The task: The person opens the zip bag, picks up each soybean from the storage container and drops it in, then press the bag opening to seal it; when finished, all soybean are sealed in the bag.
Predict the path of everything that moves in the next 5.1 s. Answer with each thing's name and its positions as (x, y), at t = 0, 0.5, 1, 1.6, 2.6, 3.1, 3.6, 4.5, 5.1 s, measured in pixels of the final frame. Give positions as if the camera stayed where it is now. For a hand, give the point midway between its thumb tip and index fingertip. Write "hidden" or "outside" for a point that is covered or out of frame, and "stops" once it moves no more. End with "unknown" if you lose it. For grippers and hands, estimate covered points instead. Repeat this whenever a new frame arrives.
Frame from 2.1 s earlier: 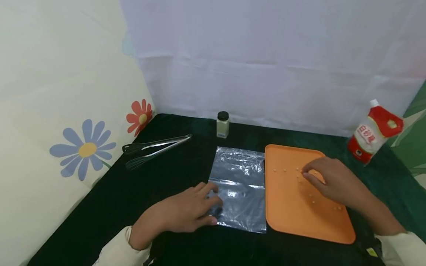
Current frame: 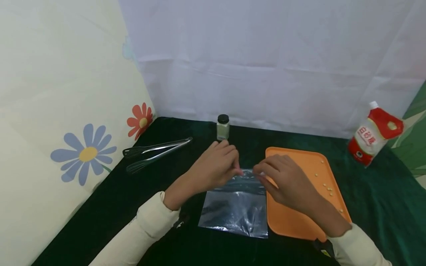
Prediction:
clear plastic zip bag: (236, 202) (235, 205) (236, 205) (235, 205) (235, 208) (235, 203) (227, 193) (236, 180) (238, 176)
left hand: (225, 170) (226, 176) (229, 173) (228, 174) (227, 182) (223, 172) (214, 159) (213, 165) (213, 163)
right hand: (242, 176) (241, 179) (242, 175) (240, 177) (235, 182) (231, 188) (226, 207) (237, 180) (249, 173)

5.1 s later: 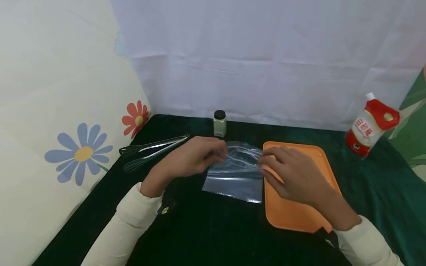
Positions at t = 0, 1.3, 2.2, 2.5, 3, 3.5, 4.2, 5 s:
clear plastic zip bag: (235, 172) (233, 180) stops
soybean: hidden (283, 166) (259, 160) hidden hidden hidden hidden hidden
soybean: (273, 167) (273, 167) (273, 167) (273, 167) (273, 167) (273, 167) (274, 168) (255, 160)
right hand: (246, 169) (268, 163) (247, 158) (248, 156) (263, 161) (259, 165) (260, 166) (244, 159)

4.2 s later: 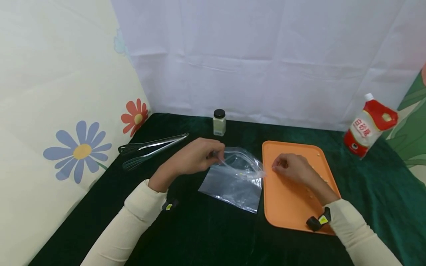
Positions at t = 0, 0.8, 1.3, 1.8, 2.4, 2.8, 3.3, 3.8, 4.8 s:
soybean: (273, 168) (255, 159) hidden hidden hidden hidden hidden hidden hidden
soybean: hidden hidden (298, 167) (298, 167) (298, 167) (287, 147) (257, 161) hidden hidden
right hand: (259, 165) (244, 158) (278, 155) (284, 165) (283, 165) (272, 149) (246, 160) (255, 153) (279, 162)

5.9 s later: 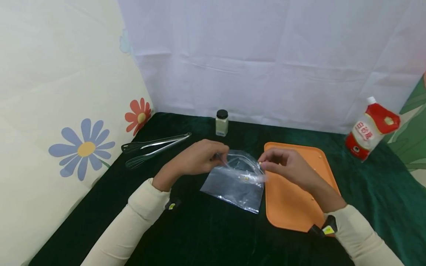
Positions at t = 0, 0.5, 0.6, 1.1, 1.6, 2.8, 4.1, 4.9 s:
soybean: (299, 178) (299, 178) (299, 178) (299, 178) (299, 178) hidden (290, 169) (261, 165)
right hand: (248, 162) (263, 156) (270, 157) (281, 170) (277, 166) (250, 162) (274, 169) (248, 165)

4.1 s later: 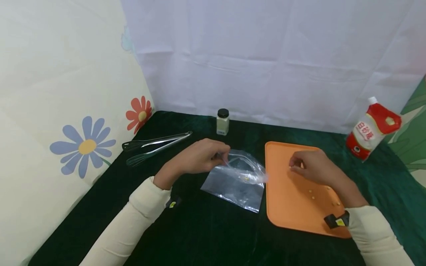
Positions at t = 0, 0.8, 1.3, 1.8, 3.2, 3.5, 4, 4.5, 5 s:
soybean: (291, 168) (262, 165) hidden hidden hidden hidden hidden hidden hidden
soybean: (310, 191) (310, 191) (310, 191) (310, 191) (273, 159) (265, 166) hidden hidden hidden
right hand: (275, 168) (249, 164) (262, 159) (290, 182) (261, 162) (252, 166) (252, 164) (288, 187) (299, 192)

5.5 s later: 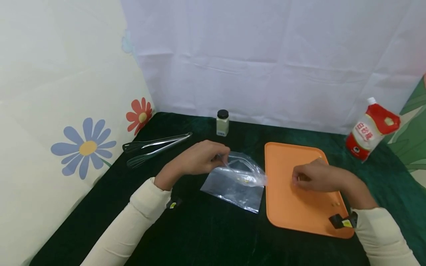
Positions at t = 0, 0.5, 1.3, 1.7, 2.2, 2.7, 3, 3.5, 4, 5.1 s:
soybean: (294, 183) (269, 160) hidden hidden hidden hidden hidden hidden hidden hidden
soybean: hidden hidden hidden (315, 170) (315, 170) (314, 169) (300, 150) (274, 154) (260, 164) hidden
right hand: (280, 182) (257, 161) (272, 147) (295, 153) (300, 166) (297, 166) (285, 151) (262, 154) (248, 163) (304, 173)

